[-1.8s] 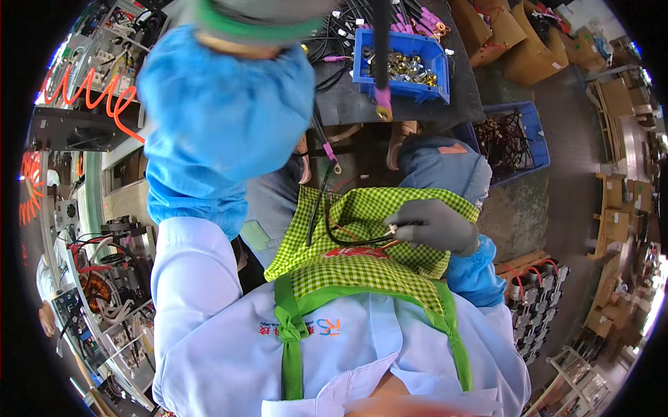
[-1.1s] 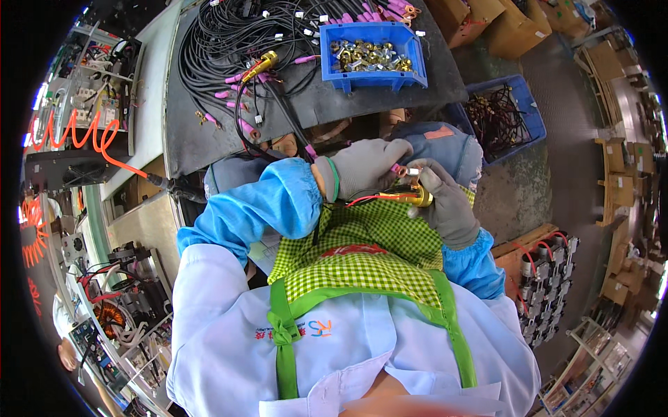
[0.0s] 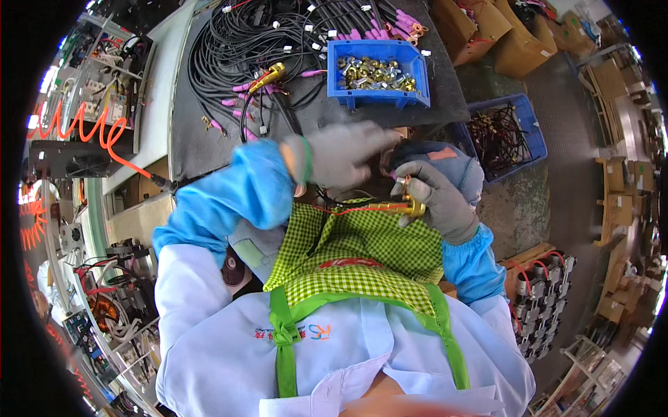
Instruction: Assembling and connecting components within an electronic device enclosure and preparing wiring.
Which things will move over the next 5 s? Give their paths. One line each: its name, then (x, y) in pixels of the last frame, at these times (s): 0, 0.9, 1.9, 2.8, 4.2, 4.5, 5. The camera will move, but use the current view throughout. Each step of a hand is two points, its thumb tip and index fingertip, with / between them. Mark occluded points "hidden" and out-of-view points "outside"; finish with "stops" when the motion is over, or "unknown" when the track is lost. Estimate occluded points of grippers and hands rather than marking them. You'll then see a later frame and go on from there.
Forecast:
brass connector with red and black wires: (407, 207) (410, 154) (408, 157) (407, 160) (403, 165) stops
thick black cable with pink-sleeved lugs: (299, 141) (334, 145) (300, 129) (314, 152) (310, 142) stops
left hand: (373, 169)/(399, 131) (392, 86)/(392, 79) (402, 131)/(394, 131) (352, 70)/(357, 65) (385, 69)/(396, 60) (387, 74)/(393, 65) (370, 72)/(376, 65)
right hand: (415, 181)/(398, 175) (426, 125)/(403, 124) (420, 132)/(401, 122) (420, 132)/(400, 129) (414, 140)/(395, 140) (415, 140)/(395, 142) (411, 145)/(394, 144)

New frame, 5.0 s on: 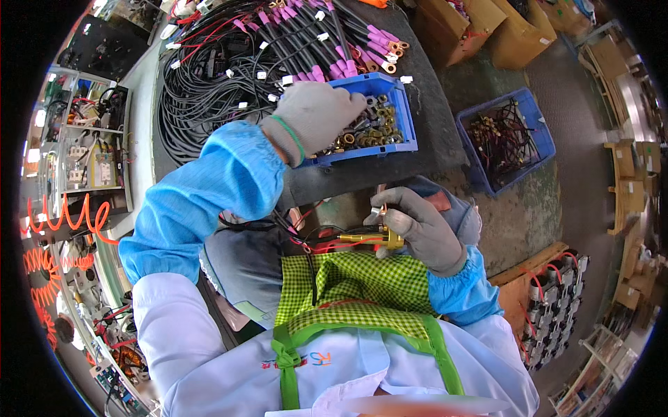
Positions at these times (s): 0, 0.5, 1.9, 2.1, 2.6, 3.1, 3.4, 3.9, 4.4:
brass connector with red and black wires: (386, 239) (386, 240) (391, 218) stops
thick black cable with pink-sleeved lugs: (280, 219) (281, 216) (269, 199) (270, 203) (266, 202) (261, 196) (267, 201) (272, 210) (272, 211)
small silver washer: hidden hidden (379, 184) (382, 185) (385, 192) (385, 195) (386, 193) hidden hidden
silver hex nut: hidden hidden hidden hidden hidden (345, 176) (367, 179) (382, 192) (382, 191)
left hand: (341, 115)/(348, 104) (340, 186)/(329, 151) (371, 189)/(365, 180) (375, 194)/(370, 185) (372, 192)/(371, 183) (373, 192)/(374, 176) (368, 189)/(376, 173) (376, 199)/(374, 187) (375, 199)/(377, 179)
right hand: (390, 214)/(374, 205) (387, 213)/(372, 206) (400, 191)/(383, 183) stops

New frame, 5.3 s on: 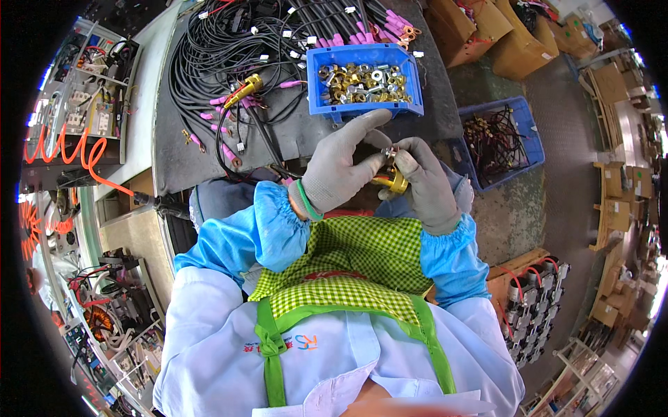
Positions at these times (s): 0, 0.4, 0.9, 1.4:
brass connector with red and black wires: (394, 181) (393, 182) (394, 181) (332, 180)
thick black cable with pink-sleeved lugs: (279, 158) (278, 160) (277, 163) (237, 142)
silver hex nut: (387, 152) (385, 149) (389, 153) (305, 153)
left hand: (381, 159)/(385, 120) (368, 151)/(373, 115) (378, 155)/(379, 142) (302, 160)/(303, 142)
right hand: (403, 151)/(393, 154) (402, 150)/(392, 151) (399, 153)/(389, 155) (324, 139)/(313, 146)

